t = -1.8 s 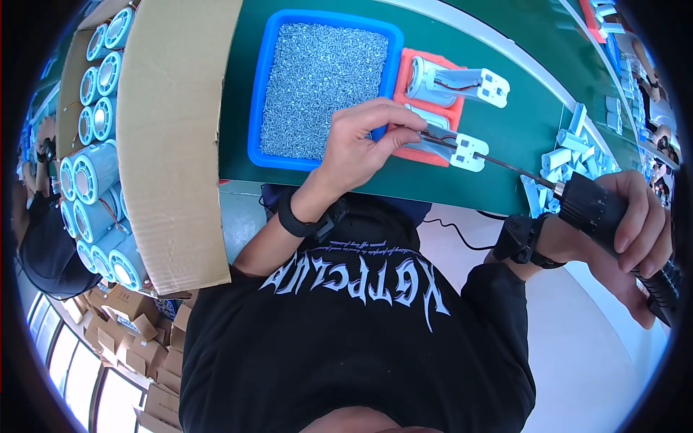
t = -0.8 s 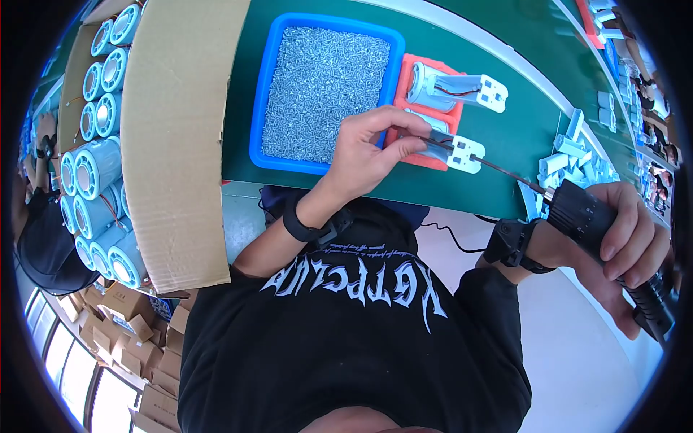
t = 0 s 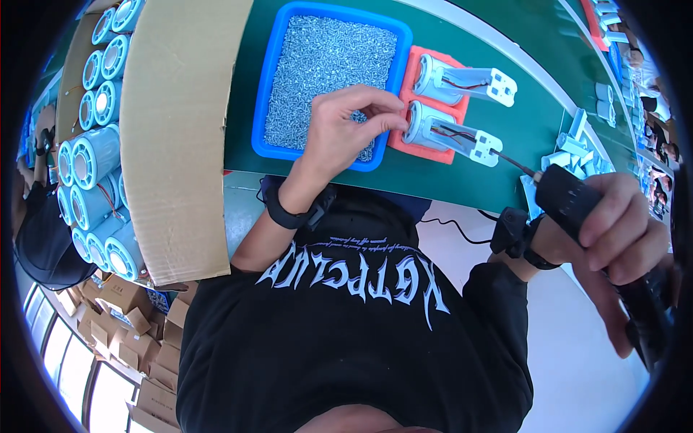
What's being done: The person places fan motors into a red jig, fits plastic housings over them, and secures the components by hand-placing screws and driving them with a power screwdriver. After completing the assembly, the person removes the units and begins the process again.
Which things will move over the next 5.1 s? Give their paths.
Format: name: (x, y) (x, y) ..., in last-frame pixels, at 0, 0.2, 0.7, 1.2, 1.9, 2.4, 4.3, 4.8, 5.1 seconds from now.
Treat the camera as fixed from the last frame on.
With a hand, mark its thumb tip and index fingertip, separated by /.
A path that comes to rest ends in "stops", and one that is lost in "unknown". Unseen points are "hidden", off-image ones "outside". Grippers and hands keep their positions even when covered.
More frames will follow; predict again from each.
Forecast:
black power screwdriver: (602, 240) (596, 238) (594, 227) (607, 208) (619, 233) (606, 242) (662, 264) (652, 219) (644, 191)
left hand: (398, 118)/(400, 110) (408, 123)/(413, 115) (422, 128)/(427, 114) (425, 129)/(431, 117) (434, 142)/(446, 134) (427, 147)/(435, 115) (361, 123)/(366, 113) (410, 88)/(410, 83) (451, 93)/(456, 88)
right hand: (613, 350)/(629, 281) (612, 340)/(633, 262) (617, 332)/(658, 249) (618, 341)/(668, 259) (641, 328)/(668, 275) (620, 359)/(659, 301) unknown

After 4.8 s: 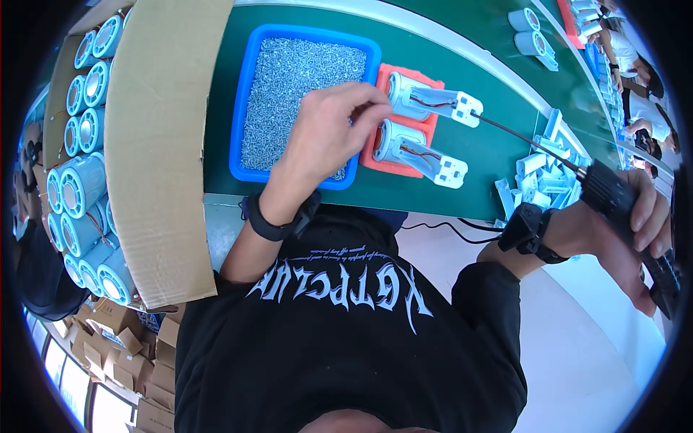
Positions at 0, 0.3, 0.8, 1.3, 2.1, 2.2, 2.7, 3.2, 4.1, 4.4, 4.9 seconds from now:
black power screwdriver: (630, 214) (620, 187) (622, 190) (620, 183) (608, 199) (607, 205) (604, 194) (605, 181) (613, 193) (612, 187) (601, 188)
left hand: (380, 107)/(379, 102) (420, 109)/(424, 103) (420, 108)/(424, 101) (418, 112)/(425, 102) (339, 136)/(338, 128) (342, 130)/(340, 124) (358, 112)/(353, 108) (367, 112)/(368, 104) (415, 110)/(423, 99) (414, 115)/(426, 103) (368, 101)/(374, 90)
right hand: (648, 320)/(668, 259) (650, 294)/(651, 225) unknown

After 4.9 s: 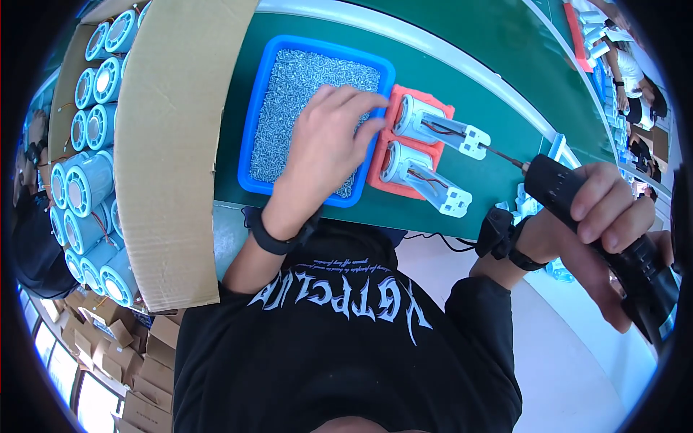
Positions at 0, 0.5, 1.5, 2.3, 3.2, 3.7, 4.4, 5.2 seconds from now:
black power screwdriver: (596, 225) (589, 206) (589, 178) (608, 197) (605, 199) (587, 214) (588, 221) (603, 225)
left hand: (377, 123)/(384, 113) (358, 141)/(355, 137) (419, 114)/(424, 105) (415, 120)/(423, 111) (421, 132)/(430, 112) (419, 140)/(432, 112) (415, 142)/(431, 114) (427, 141)/(428, 111)
right hand: (602, 350)/(658, 260) (594, 351)/(670, 245) (601, 316)/(603, 209) (633, 306)/(637, 231) (632, 310)/(663, 233) (599, 338)/(654, 232) (598, 341)/(662, 260) (626, 334)/(658, 269)

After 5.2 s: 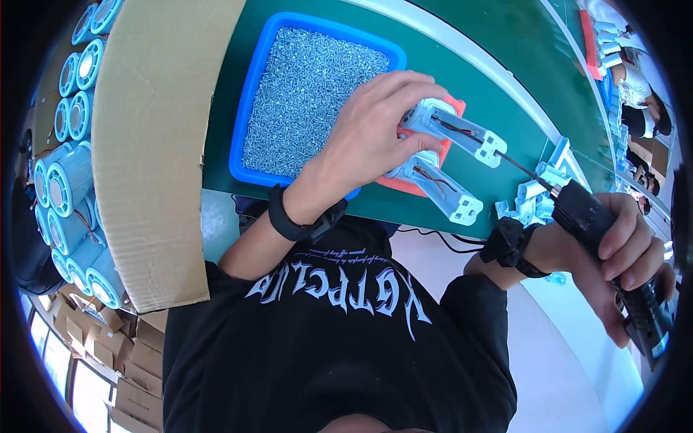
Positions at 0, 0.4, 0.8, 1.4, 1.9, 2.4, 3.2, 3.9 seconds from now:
black power screwdriver: (609, 247) (614, 233) (611, 231) (610, 234) (607, 236) (597, 241) (591, 231) (455, 126)
left hand: (438, 138)/(442, 107) (427, 133)/(434, 118) (433, 129)/(438, 119) (430, 126)/(436, 116) (428, 130)/(435, 120) (430, 137)/(450, 106) (425, 134)/(442, 110) (421, 173)/(444, 145)
right hand: (616, 355)/(654, 302) (633, 323)/(663, 275) (633, 324)/(662, 276) (630, 331)/(662, 286) (615, 346)/(646, 285) (594, 364)/(652, 293) (597, 355)/(652, 288) (448, 117)/(460, 106)

